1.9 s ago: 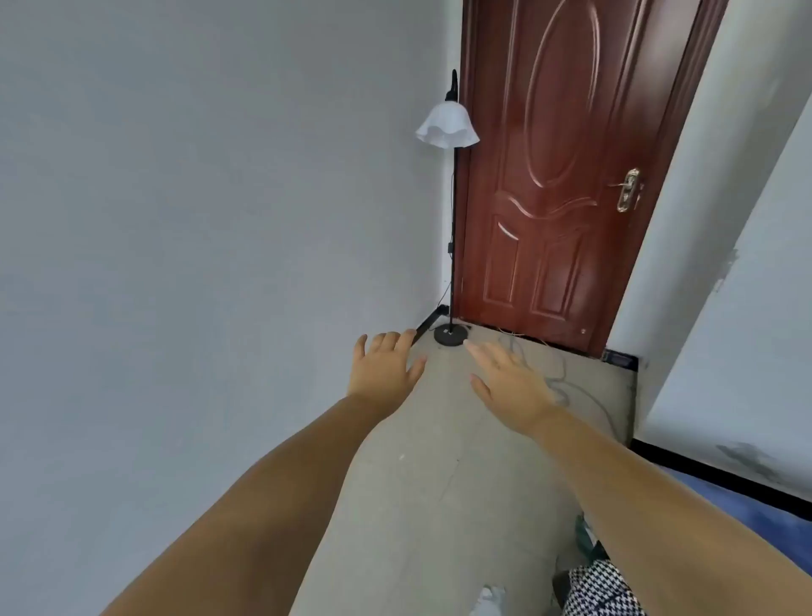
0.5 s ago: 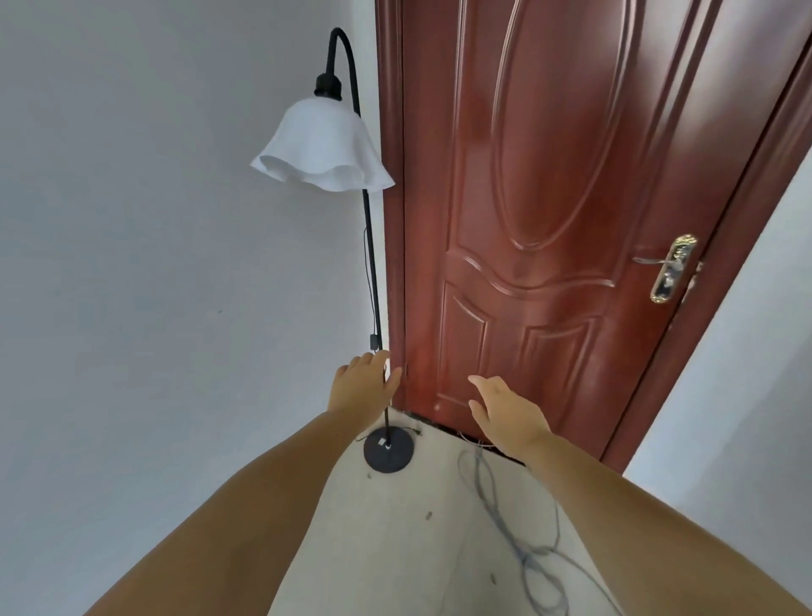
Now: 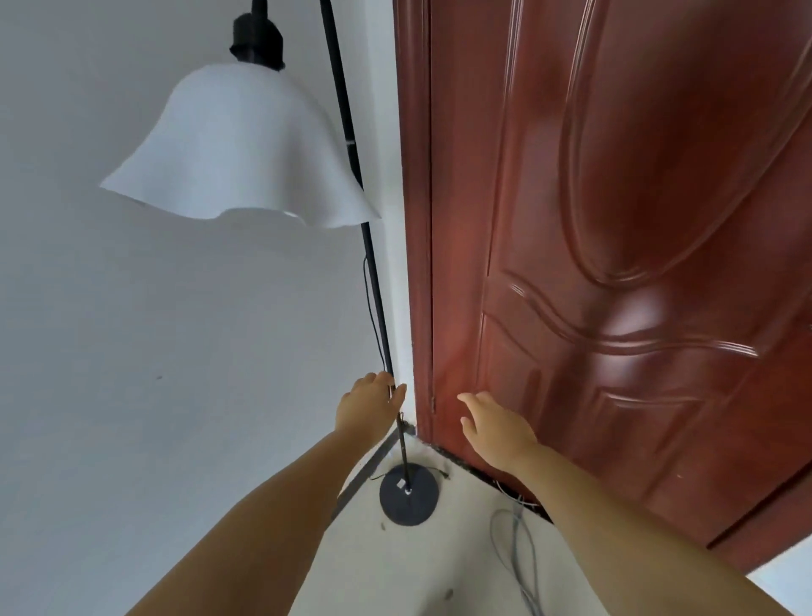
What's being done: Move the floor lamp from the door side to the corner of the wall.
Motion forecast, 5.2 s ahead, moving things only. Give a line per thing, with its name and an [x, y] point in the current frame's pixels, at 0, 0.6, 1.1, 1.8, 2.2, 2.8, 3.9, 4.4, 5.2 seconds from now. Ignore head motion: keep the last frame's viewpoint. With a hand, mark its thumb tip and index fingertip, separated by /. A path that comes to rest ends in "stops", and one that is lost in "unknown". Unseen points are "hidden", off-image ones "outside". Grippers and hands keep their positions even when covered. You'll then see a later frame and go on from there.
black floor lamp with white shade: [377, 298] [377, 298] [366, 353] [335, 335] [230, 382] hidden hidden hidden hidden
black power cord with inline switch: [378, 343] [378, 343] [382, 426] [371, 422] [309, 482] outside hidden hidden hidden
left hand: [402, 384]/[392, 384] [397, 333]/[365, 335] [390, 350]/[394, 366] [362, 330]/[371, 338] [274, 371]/[286, 377] unknown
right hand: [463, 412]/[459, 392] [430, 377]/[427, 365] [391, 419]/[393, 416] [380, 410]/[388, 408] [328, 468]/[339, 468] outside unknown

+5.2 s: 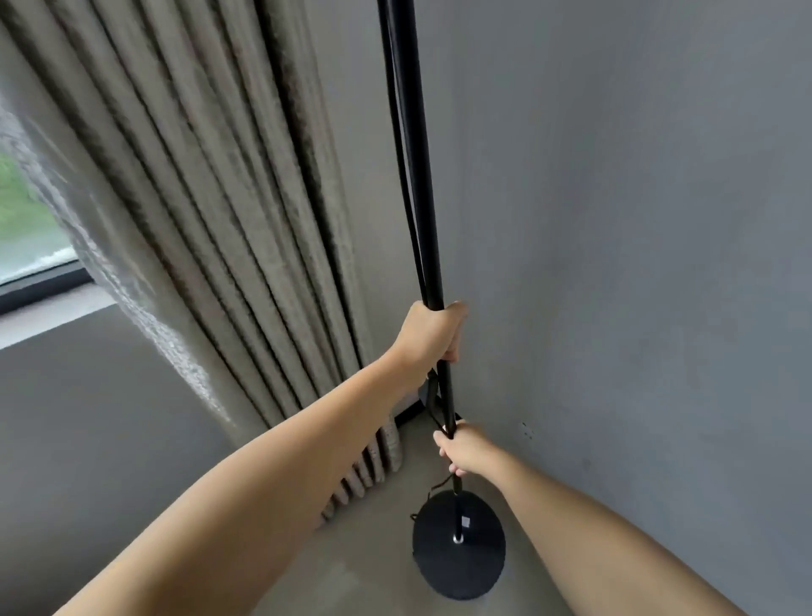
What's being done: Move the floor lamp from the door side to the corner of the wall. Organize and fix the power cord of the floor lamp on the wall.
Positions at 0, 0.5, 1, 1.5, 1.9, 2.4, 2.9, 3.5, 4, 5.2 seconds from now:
black floor lamp with white shade: [433, 290] [485, 308] [510, 347] [476, 397] [473, 406] stops
black power cord with inline switch: [434, 417] [458, 364] [472, 397] [480, 425] [505, 411] [454, 390] [471, 377] [498, 373] [496, 371] [526, 400]
left hand: [458, 318]/[442, 327] [491, 315]/[475, 318] [507, 363]/[490, 366] [486, 383]/[487, 369] [477, 395]/[482, 393] [462, 393]/[457, 405] [452, 360]/[464, 370] [480, 366]/[485, 367] [489, 367]/[488, 366] [498, 371]/[498, 377]
right hand: [435, 431]/[439, 449] [456, 391]/[458, 400] [472, 408]/[470, 415] [483, 427]/[479, 432] [517, 421]/[506, 420] [495, 429]/[487, 432] [473, 400]/[471, 408] [523, 402]/[525, 393] [501, 377]/[498, 383] [555, 431]/[551, 436]

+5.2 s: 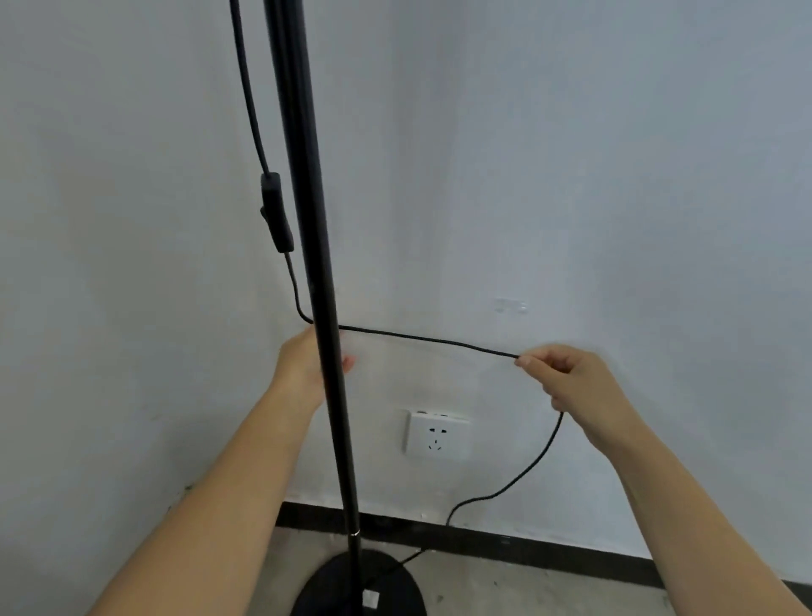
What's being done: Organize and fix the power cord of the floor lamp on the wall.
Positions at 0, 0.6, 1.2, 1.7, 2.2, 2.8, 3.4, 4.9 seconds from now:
black power cord with inline switch: [425, 339] [448, 309] [492, 303] [492, 298] [499, 301] [501, 301] [506, 295] [512, 270]
left hand: [334, 324]/[339, 334] [330, 319]/[341, 332] [334, 372]/[344, 387] [365, 556]/[352, 611] [573, 372]/[573, 381] [567, 377]/[557, 400] [452, 499]/[449, 476] [419, 483]/[424, 489]
right hand: [518, 356]/[517, 371] [539, 304]/[531, 326] [559, 382]/[541, 394] [587, 418]/[572, 412] [570, 414]/[549, 413] [532, 427]/[507, 428] [473, 452]/[459, 466] [440, 472]/[439, 480]

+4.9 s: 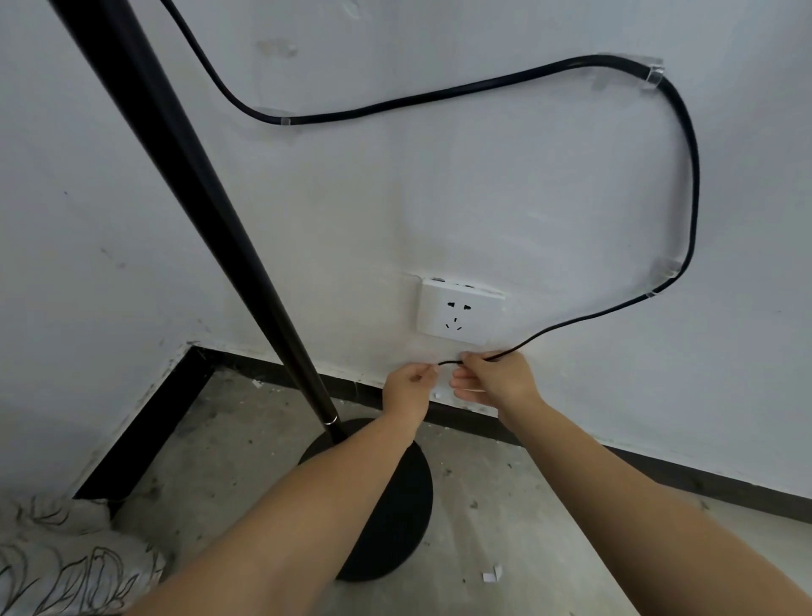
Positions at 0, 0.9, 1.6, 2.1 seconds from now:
black power cord with inline switch: [615, 62] [627, 54] [674, 72] [642, 53]
left hand: [434, 364]/[440, 371] [439, 363]/[443, 378] [461, 372]/[454, 387] [465, 379]/[458, 391]
right hand: [460, 356]/[457, 364] [463, 359]/[458, 362] [490, 379]/[484, 389] [492, 381]/[487, 397]

